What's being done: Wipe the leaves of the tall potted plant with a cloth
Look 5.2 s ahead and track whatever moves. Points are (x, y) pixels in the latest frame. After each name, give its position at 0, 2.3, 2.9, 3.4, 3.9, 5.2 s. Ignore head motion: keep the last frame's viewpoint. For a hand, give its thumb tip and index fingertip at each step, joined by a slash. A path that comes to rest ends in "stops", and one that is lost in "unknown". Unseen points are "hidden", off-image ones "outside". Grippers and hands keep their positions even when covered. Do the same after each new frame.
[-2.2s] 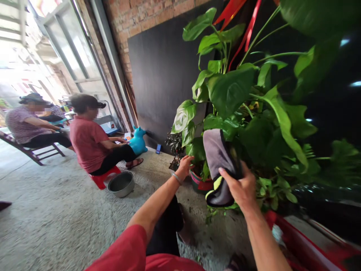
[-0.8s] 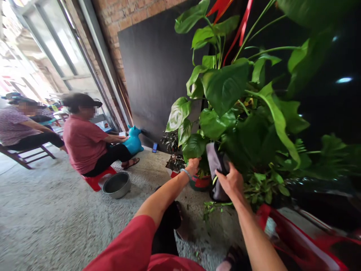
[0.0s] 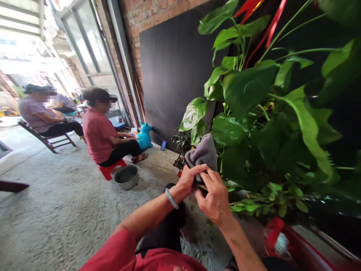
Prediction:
gray and yellow cloth: (203, 156) hidden (287, 122) (285, 136) (253, 152) (265, 175)
right hand: (202, 187)/(197, 174) (231, 148)/(239, 150) (277, 166)/(273, 166) (243, 172)/(243, 172) (289, 168)/(281, 164) unknown

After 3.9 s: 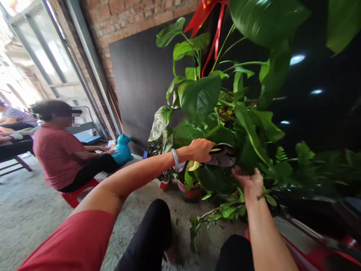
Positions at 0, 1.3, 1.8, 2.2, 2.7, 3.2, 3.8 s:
gray and yellow cloth: (217, 157) (222, 182) (217, 202) (295, 33) (189, 194) (187, 187) (187, 168)
left hand: (210, 157)/(215, 150) (217, 180)/(224, 174) (205, 201)/(213, 195) (262, 55)/(273, 33) (189, 192)/(198, 182) (187, 183)/(197, 172) (182, 171)/(188, 161)

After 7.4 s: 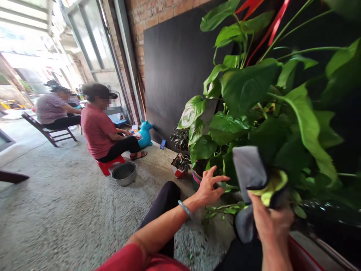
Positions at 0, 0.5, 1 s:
gray and yellow cloth: (257, 187) (244, 203) (243, 215)
left hand: (222, 190)/(229, 180) (223, 188)/(221, 169) (218, 187)/(222, 170)
right hand: (252, 188)/(260, 191) (238, 197)/(245, 198) (240, 199)/(248, 202)

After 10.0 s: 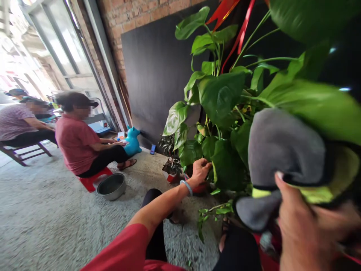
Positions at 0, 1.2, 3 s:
gray and yellow cloth: hidden (230, 152) (289, 209)
left hand: (211, 164)/(208, 167) (189, 157)/(187, 156) (225, 149)/(223, 152)

